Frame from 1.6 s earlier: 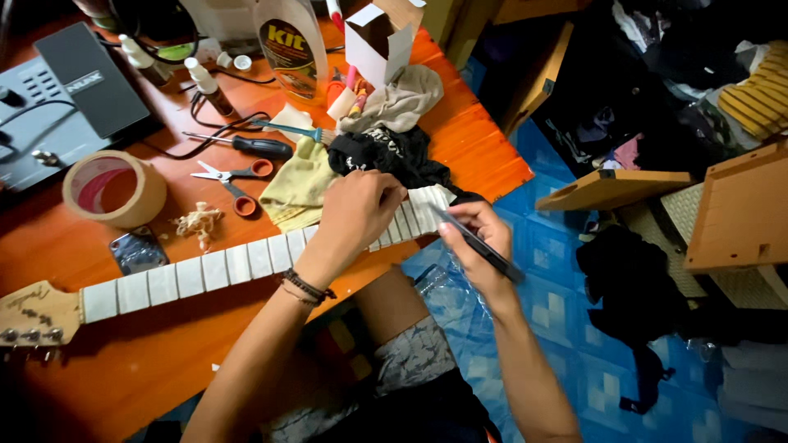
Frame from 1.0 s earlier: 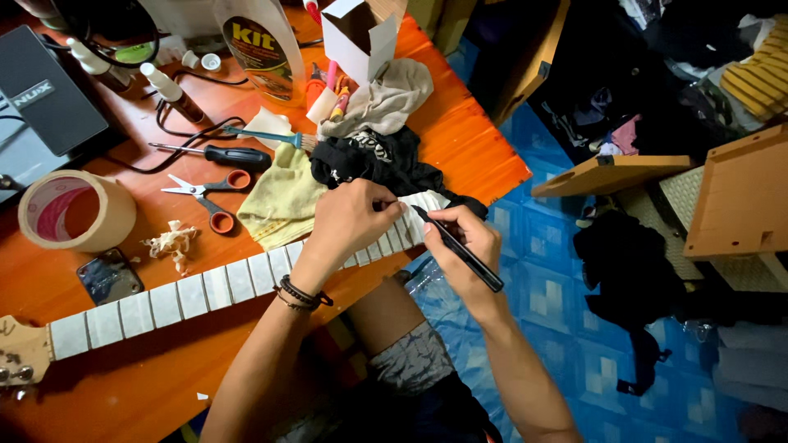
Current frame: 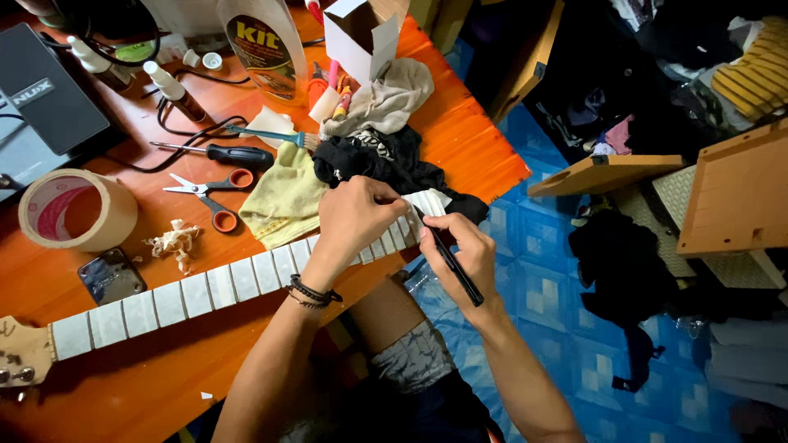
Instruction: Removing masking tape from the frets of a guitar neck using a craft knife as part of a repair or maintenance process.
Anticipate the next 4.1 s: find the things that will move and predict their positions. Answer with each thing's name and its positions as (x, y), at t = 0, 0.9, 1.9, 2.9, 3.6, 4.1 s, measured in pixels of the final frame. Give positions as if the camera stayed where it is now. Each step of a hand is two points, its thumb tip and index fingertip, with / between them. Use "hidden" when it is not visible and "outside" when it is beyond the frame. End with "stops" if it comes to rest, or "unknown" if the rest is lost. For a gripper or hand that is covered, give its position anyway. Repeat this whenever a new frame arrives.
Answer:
black craft knife: (451, 260) (454, 278) (459, 309) (449, 305) (459, 252) (450, 250)
right hand: (425, 228)/(426, 222) (427, 244)/(428, 241) (437, 271)/(433, 267) (429, 280)/(436, 273) (433, 220)/(431, 217) (423, 222)/(423, 219)

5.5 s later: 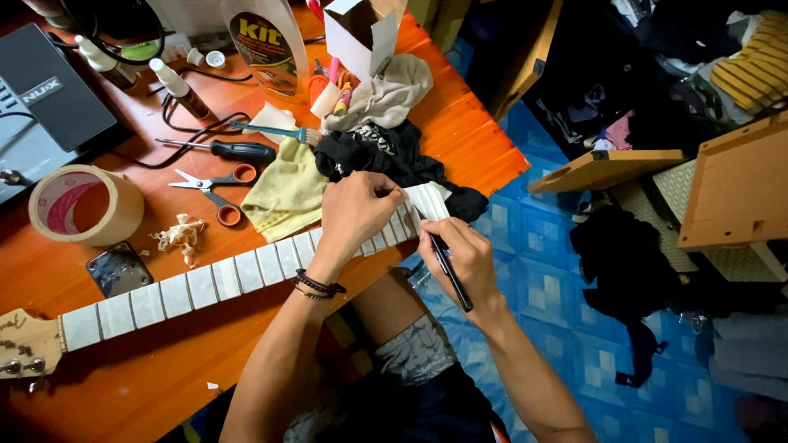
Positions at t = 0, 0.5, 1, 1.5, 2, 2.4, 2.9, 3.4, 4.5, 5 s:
black craft knife: (446, 263) (451, 283) (452, 298) (445, 297) (441, 292) (440, 293) (471, 279) (453, 233) (443, 236) (451, 238)
right hand: (418, 230)/(418, 229) (426, 247)/(424, 247) (431, 261)/(429, 261) (424, 268)/(428, 262) (425, 270)/(431, 262) (424, 271)/(430, 259) (446, 247)/(445, 241) (424, 200)/(422, 198) (419, 205)/(416, 201) (423, 207)/(426, 205)

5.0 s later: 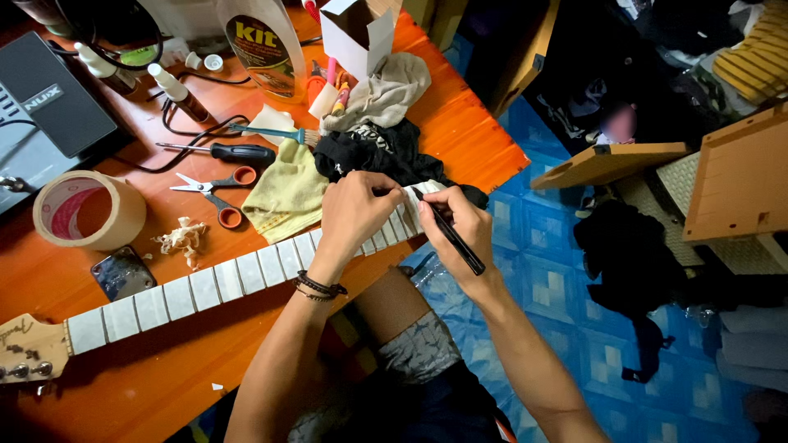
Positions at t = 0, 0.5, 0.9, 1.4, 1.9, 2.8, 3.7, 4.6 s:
black craft knife: (451, 235) (442, 237) (442, 238) (441, 239) (441, 237) (440, 235) (439, 238) (444, 254)
right hand: (423, 204)/(425, 202) (414, 208)/(417, 206) (417, 207)/(418, 206) (415, 208)/(417, 206) (414, 209)/(416, 207) (414, 206)/(417, 206) (412, 207)/(415, 205) (416, 220)/(417, 219)

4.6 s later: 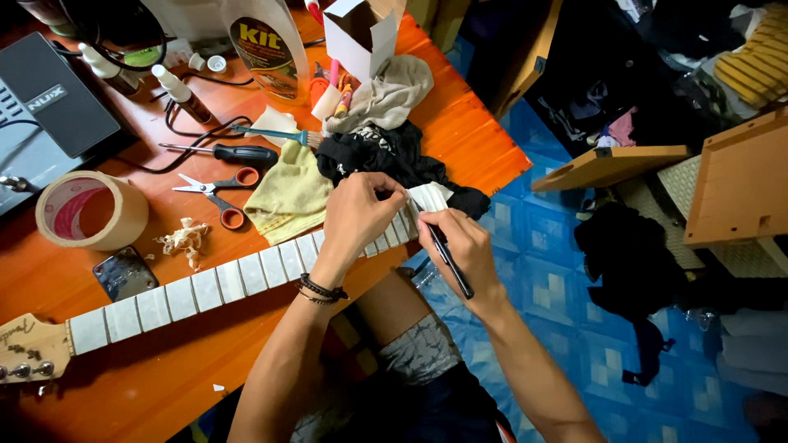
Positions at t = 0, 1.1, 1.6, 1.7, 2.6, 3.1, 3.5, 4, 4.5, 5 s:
black craft knife: (446, 256) (461, 262) (473, 257) (469, 251) (448, 236) (447, 235) (448, 235) (452, 235) (452, 242) (454, 256)
right hand: (418, 222)/(419, 221) (432, 227)/(434, 223) (443, 225)/(446, 221) (438, 219)/(442, 214) (422, 207)/(424, 204) (422, 206)/(423, 204) (422, 208)/(423, 206) (424, 207)/(425, 207) (424, 214)/(426, 213) (426, 222)/(430, 220)

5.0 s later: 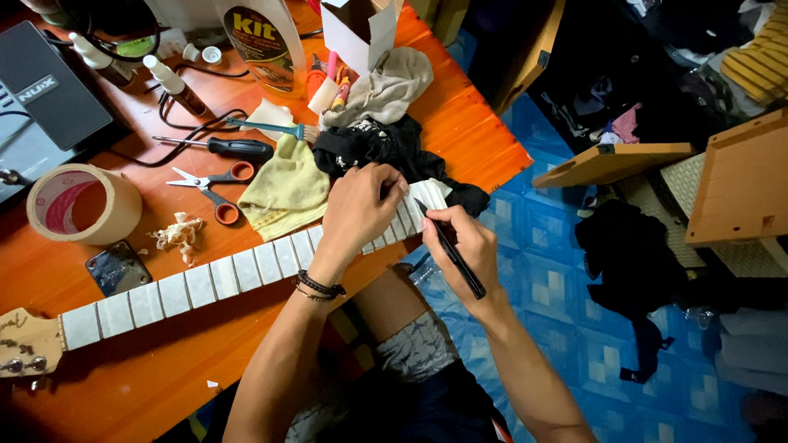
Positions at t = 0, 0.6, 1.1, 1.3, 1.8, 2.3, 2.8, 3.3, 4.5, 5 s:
black craft knife: (453, 253) (458, 267) (463, 293) (457, 296) (437, 286) (435, 289) (449, 298) (490, 257) (450, 195) (449, 200)
right hand: (425, 219)/(429, 216) (431, 235)/(434, 231) (437, 255)/(439, 252) (430, 259)/(436, 257) (421, 261)/(428, 257) (419, 263)/(426, 260) (429, 275)/(441, 271) (465, 232)/(453, 220) (417, 189)/(419, 180) (414, 194)/(417, 187)

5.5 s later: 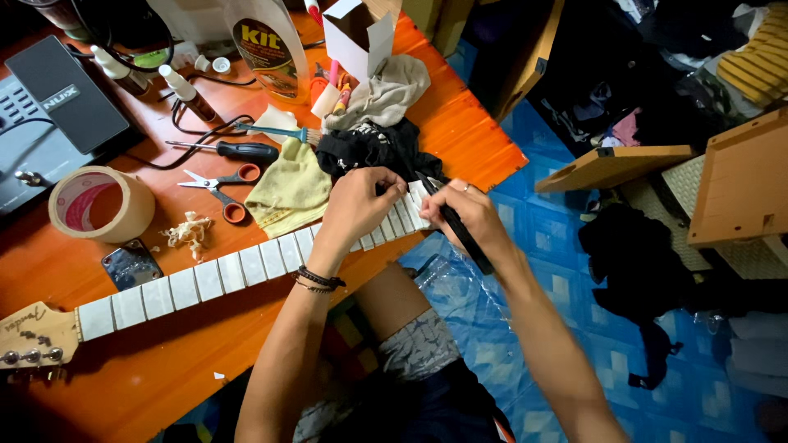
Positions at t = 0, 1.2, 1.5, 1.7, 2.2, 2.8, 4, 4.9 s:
black craft knife: (453, 223) (470, 299) (469, 321) (474, 342) (488, 352) (490, 353) (490, 356) (462, 363)
thin strip of masking tape: (419, 215) (430, 257) (442, 295) hidden hidden hidden hidden hidden
left hand: (402, 187)/(402, 189) (418, 200)/(403, 193) (419, 200)/(402, 192) (415, 188)/(396, 182) (422, 232)/(403, 194) (434, 235)/(387, 208) (399, 278)/(385, 239) (294, 345)/(297, 365)
right hand: (421, 210)/(428, 217) (441, 277)/(446, 291) (444, 298)/(450, 314) (448, 321)/(454, 329) (462, 325)/(472, 335) (464, 326)/(475, 335) (462, 333)/(475, 340) (424, 342)/(440, 341)

